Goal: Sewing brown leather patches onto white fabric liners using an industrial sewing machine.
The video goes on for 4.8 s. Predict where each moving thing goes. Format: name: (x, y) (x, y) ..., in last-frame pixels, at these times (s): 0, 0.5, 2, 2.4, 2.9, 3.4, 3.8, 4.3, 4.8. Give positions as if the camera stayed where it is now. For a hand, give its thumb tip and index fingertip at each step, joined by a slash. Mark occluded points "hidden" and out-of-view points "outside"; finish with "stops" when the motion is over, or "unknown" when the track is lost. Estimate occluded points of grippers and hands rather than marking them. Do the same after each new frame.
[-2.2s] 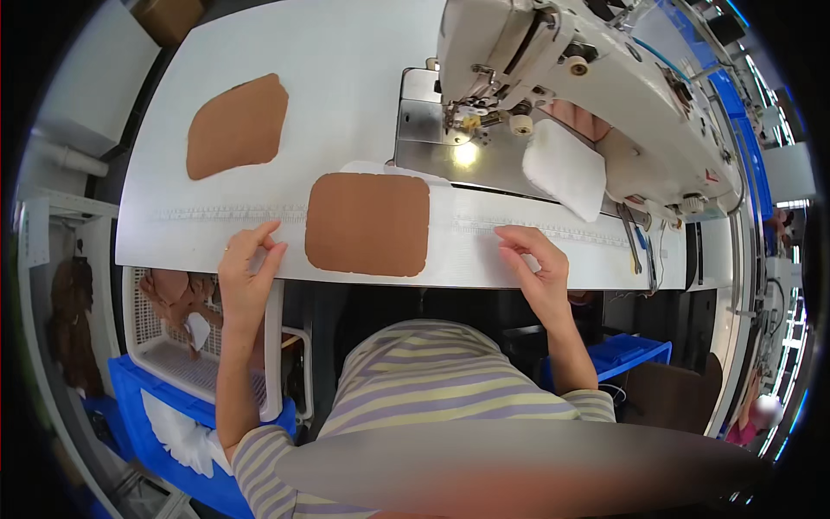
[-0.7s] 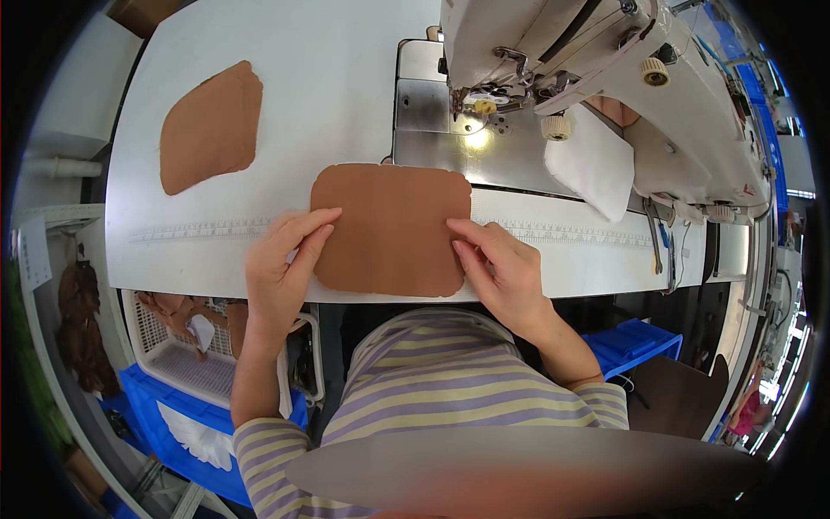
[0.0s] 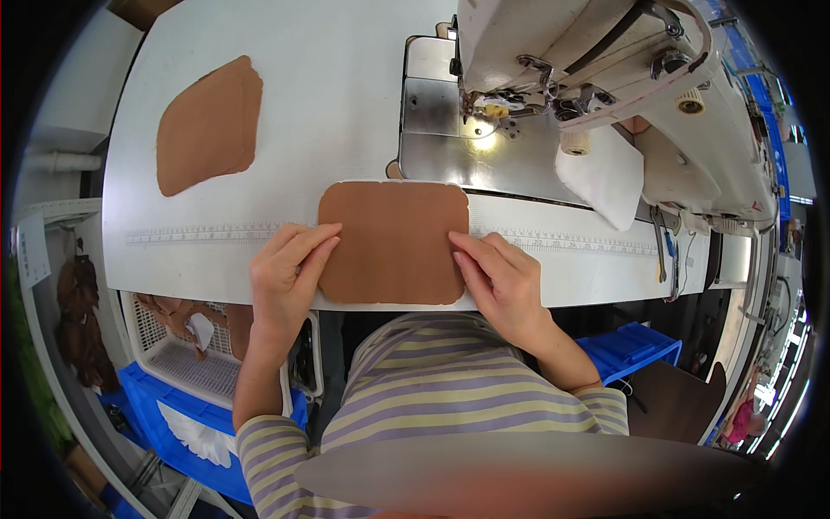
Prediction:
right hand: (460, 257)/(455, 236) (460, 252)/(456, 231) (459, 247)/(456, 229) (460, 244)/(456, 228) (463, 244)/(456, 225) (461, 247)/(458, 228) (466, 245)/(462, 227) (468, 244)/(463, 225) (474, 257)/(469, 222)

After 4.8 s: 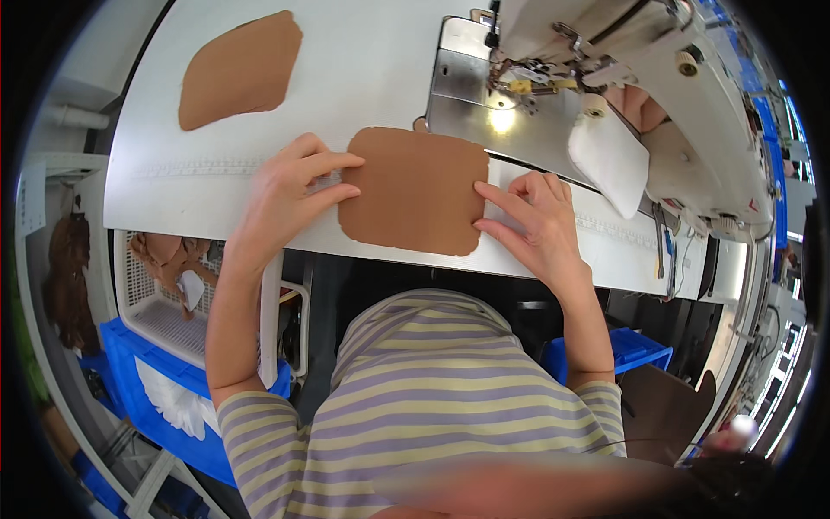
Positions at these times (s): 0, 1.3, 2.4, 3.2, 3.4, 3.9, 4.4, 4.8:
brown rounded leather patch with white liner: (414, 191) (425, 111) (425, 103) (428, 99) (431, 99) (428, 100) (421, 103) (413, 121)
left hand: (348, 192)/(354, 160) (464, 124)/(479, 93) (464, 111)/(471, 89) (425, 157)/(450, 138) (433, 157)/(449, 139) (467, 106)/(469, 64) (462, 118)/(470, 72) unknown
right hand: (487, 223)/(487, 187) (493, 138)/(498, 111) (498, 133)/(495, 110) (497, 160)/(483, 140) (500, 160)/(487, 139) (779, 241)/(778, 232) (776, 204)/(771, 206) (781, 204)/(782, 211)

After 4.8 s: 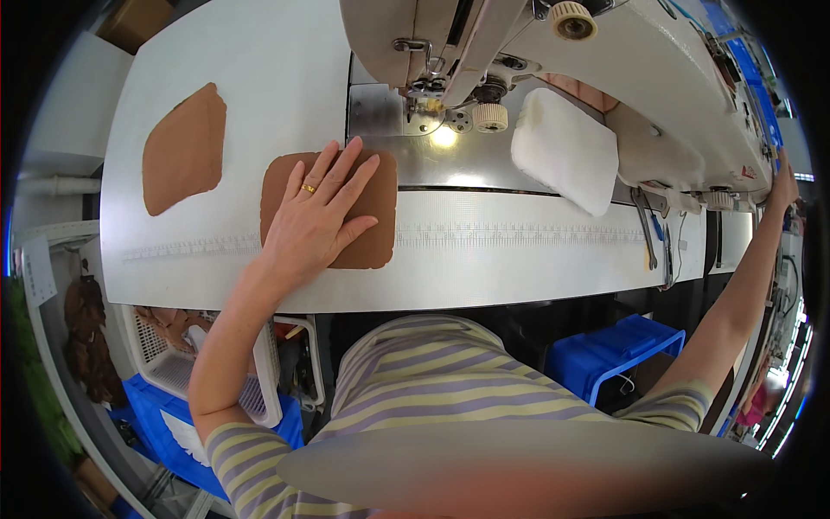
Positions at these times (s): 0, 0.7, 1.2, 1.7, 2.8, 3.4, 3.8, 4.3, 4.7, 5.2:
brown rounded leather patch with white liner: (338, 170) (331, 209) (333, 219) (334, 216) (333, 218) (336, 222) (334, 220) (337, 221) stops
right hand: (775, 148)/(778, 155) (409, 197)/(407, 176) (389, 194)/(397, 181) (397, 196)/(398, 154) (384, 211)/(405, 219) (395, 202)/(408, 213) (368, 184)/(399, 201) (380, 202)/(400, 209) (382, 200)/(399, 207) (436, 177)/(439, 167)

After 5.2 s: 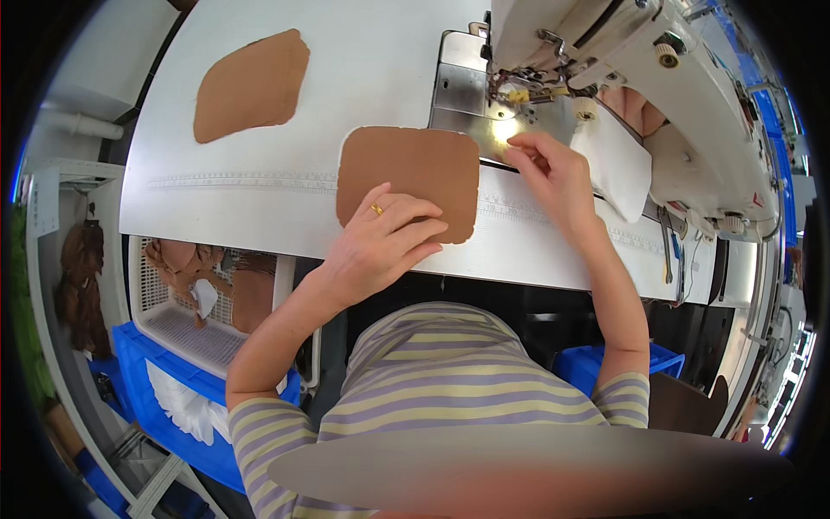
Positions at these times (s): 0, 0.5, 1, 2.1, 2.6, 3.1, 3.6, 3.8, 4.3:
brown rounded leather patch with white liner: (409, 183) (406, 185) (408, 186) (397, 181) (398, 179) (402, 180) (401, 170) (398, 167) (416, 123)
left hand: (432, 248)/(439, 226) (353, 155)/(339, 122) (356, 137)/(353, 145) (355, 136)/(351, 150) (358, 133)/(349, 151) (333, 122)/(337, 107) (396, 163)/(401, 122) (435, 178)/(453, 135) (450, 137)/(469, 99)
right hand: (506, 159)/(508, 152) (462, 243)/(462, 210) (464, 245)/(462, 212) (472, 241)/(468, 205) (484, 201)/(479, 168) (486, 198)/(481, 164) (483, 208)/(476, 164) (500, 205)/(494, 169) (496, 149)/(491, 123)

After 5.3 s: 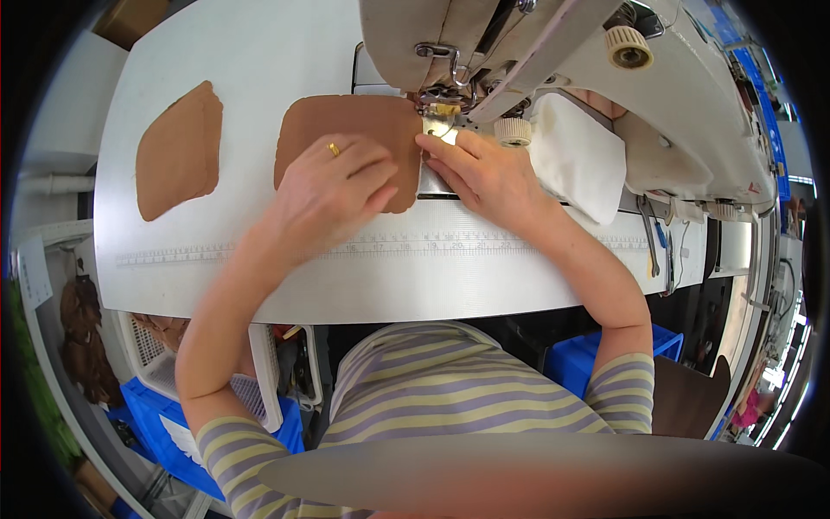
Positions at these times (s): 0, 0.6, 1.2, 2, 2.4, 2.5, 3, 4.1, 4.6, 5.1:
brown rounded leather patch with white liner: (348, 153) (348, 150) (348, 150) (348, 152) (350, 152) (349, 152) (351, 154) (352, 153) (354, 145) (353, 117)
left hand: (378, 197)/(395, 156) (373, 200)/(382, 176) (357, 203)/(371, 180) (368, 207)/(380, 196) (368, 211)/(384, 193) (369, 209)/(383, 194) (377, 206)/(384, 199) (371, 213)/(393, 194) (374, 205)/(398, 185) (374, 179)/(400, 147)
right hand: (435, 169)/(422, 143) (444, 188)/(418, 173) (442, 185)/(419, 170) (436, 183)/(421, 163) (434, 191)/(416, 170) (432, 195)/(414, 174) (427, 197)/(416, 184) (450, 171)/(438, 152) (440, 171)/(426, 147) (436, 174)/(426, 156)

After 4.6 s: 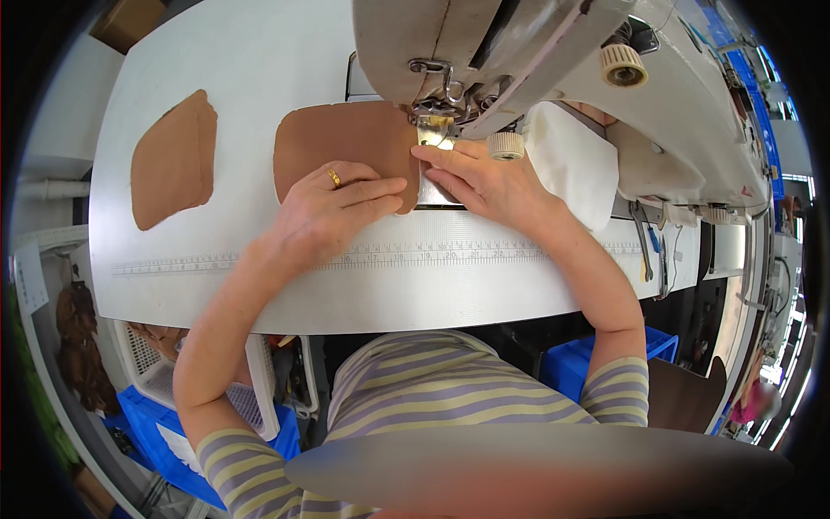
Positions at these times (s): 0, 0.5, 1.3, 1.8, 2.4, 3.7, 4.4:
brown rounded leather patch with white liner: (346, 156) (345, 127) (334, 130) (333, 134) (338, 145) (355, 174) (358, 174)
left hand: (368, 216)/(391, 196) (367, 190)/(393, 158) (387, 150)/(408, 126) (389, 147)/(407, 120) (386, 162)/(399, 131) (311, 167)/(328, 157) (304, 140)/(309, 133)
right hand: (433, 181)/(418, 157) (428, 184)/(418, 167) (437, 159)/(431, 143) (442, 161)/(438, 146) (445, 162)/(447, 149) (447, 164)/(436, 149) (447, 198)/(422, 182)

